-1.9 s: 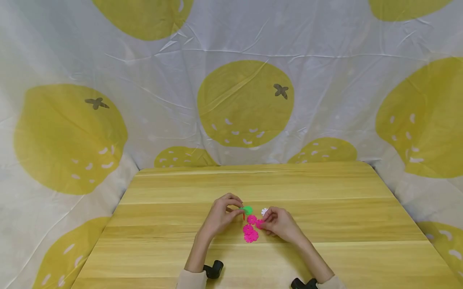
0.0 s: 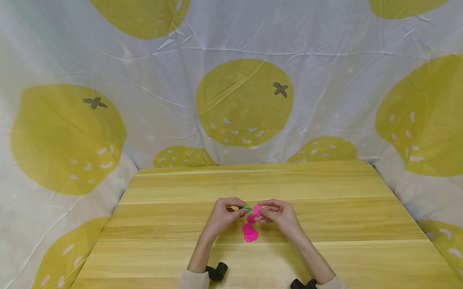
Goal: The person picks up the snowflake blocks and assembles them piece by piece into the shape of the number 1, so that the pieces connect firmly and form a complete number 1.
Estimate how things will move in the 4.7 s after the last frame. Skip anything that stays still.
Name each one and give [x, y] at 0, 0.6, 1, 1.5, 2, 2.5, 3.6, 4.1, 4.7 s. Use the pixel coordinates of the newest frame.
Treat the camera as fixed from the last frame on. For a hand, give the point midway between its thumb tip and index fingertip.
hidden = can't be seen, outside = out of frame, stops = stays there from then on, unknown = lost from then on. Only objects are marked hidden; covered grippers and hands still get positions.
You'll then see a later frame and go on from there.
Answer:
red snowflake block: [242, 216] hidden hidden hidden hidden hidden [239, 215] [230, 212] [228, 212]
green snowflake block: [247, 208] [249, 208] [249, 209] [250, 209] [250, 210] [249, 210] [244, 213] [236, 211] [235, 209]
pink snowflake block: [258, 210] [257, 210] [259, 211] [259, 211] [258, 211] [256, 212] [253, 213] [245, 212] [243, 210]
right hand: [255, 208] [254, 208] [254, 209] [254, 209] [254, 210] [253, 210] [251, 211] [245, 221] [241, 231]

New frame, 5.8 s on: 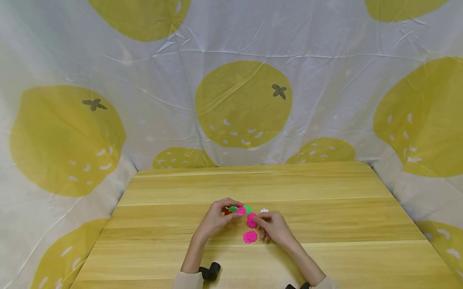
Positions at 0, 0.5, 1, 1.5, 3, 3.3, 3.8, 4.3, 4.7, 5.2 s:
pink snowflake block: [252, 222] [256, 212] [254, 210] [254, 211] [253, 212] [253, 211] [253, 212] [251, 212] [252, 212] [255, 209]
right hand: [247, 222] [252, 211] [251, 210] [249, 211] [250, 210] [249, 211] [251, 210] [249, 210] [250, 209] [253, 207]

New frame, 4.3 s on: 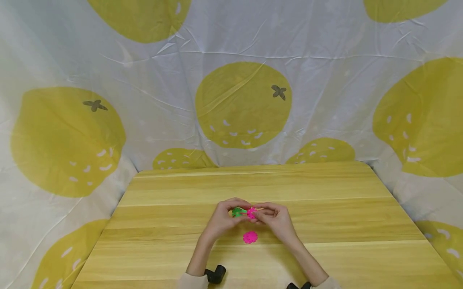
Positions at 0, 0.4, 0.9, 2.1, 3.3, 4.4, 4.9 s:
red snowflake block: hidden hidden [234, 214] [233, 210] [243, 209] stops
green snowflake block: [237, 212] [237, 212] [240, 210] [241, 207] [251, 206] [255, 208] [253, 210]
pink snowflake block: [245, 213] [245, 212] [249, 210] [249, 208] [259, 209] [264, 209] [263, 212]
pink snowflake block: [251, 212] [252, 212] [255, 209] [256, 209] [267, 211] [271, 211] [271, 213]
left hand: [247, 213] [245, 215] [239, 213] [238, 207] [244, 208] stops

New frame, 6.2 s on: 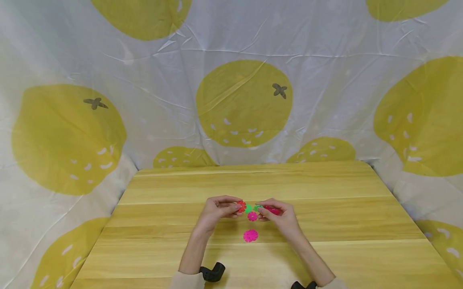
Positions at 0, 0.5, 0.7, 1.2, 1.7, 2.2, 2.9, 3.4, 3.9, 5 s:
red snowflake block: [241, 206] [244, 210] [245, 210] [245, 213] [246, 215] [246, 214] [237, 208] hidden hidden hidden
green snowflake block: [258, 209] [254, 208] [254, 209] [253, 211] [252, 213] [253, 213] [245, 208] [244, 214] [242, 211] [224, 209]
pink snowflake block: [267, 209] [265, 209] [264, 210] [263, 212] hidden hidden [253, 206] [251, 213] [251, 211] [231, 208]
pink snowflake block: [276, 211] [273, 212] [272, 213] [271, 215] [271, 215] [272, 215] [261, 206] [258, 209] [257, 210] [238, 205]
left hand: [235, 205] [239, 206] [239, 207] [240, 209] [242, 210] [243, 210] [232, 206] [242, 207] [251, 212] [235, 207]
right hand: [254, 208] [250, 209] [250, 211] [249, 214] [248, 216] [249, 215] [254, 209] [255, 208] [256, 208] [250, 225]

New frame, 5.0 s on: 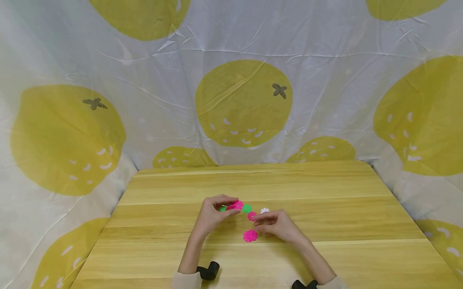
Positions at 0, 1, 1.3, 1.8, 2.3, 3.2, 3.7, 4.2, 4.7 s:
green snowflake block: [224, 209] [225, 213] [226, 214] [229, 215] [231, 215] [231, 217] [230, 216] hidden hidden
pink snowflake block: [231, 208] [233, 214] [234, 214] [237, 215] stops
pink snowflake block: [238, 206] [241, 214] [242, 214] stops
pink snowflake block: [252, 235] [255, 233] [257, 229] [257, 214] [257, 213] stops
left hand: [235, 207] [238, 214] [239, 216] [241, 217] [243, 217] [244, 219] [243, 217] [246, 217] [248, 215]
right hand: [250, 225] [248, 234] [250, 230] [253, 212] [253, 213] [251, 217] [251, 215] stops

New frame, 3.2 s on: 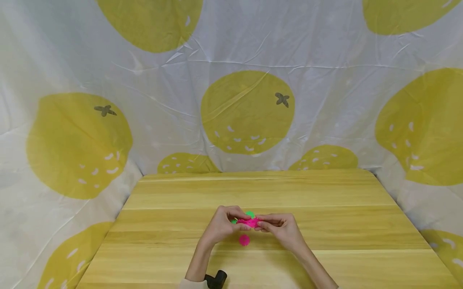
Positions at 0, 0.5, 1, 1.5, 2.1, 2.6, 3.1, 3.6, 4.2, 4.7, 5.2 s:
pink snowflake block: [242, 222] [241, 220] [242, 222] [241, 220] [230, 217] [219, 217] [221, 217] [225, 219] [229, 221] stops
pink snowflake block: [249, 222] [249, 220] [248, 221] [248, 219] [237, 217] [226, 216] [228, 216] [231, 219] [236, 220] stops
pink snowflake block: [255, 221] [256, 219] [256, 219] [256, 218] [245, 216] [234, 214] [235, 216] [238, 217] [244, 220] stops
pink snowflake block: [245, 240] [245, 240] [245, 240] [245, 240] [245, 240] [245, 240] [245, 240] [250, 239] [256, 222] stops
left hand: [247, 224] [246, 223] [248, 222] [251, 220] [241, 217] [231, 216] [232, 217] [235, 218] [241, 222] stops
right hand: [254, 222] [253, 220] [255, 218] [255, 218] [250, 222] [244, 236] [240, 241] [245, 240] [251, 222] stops

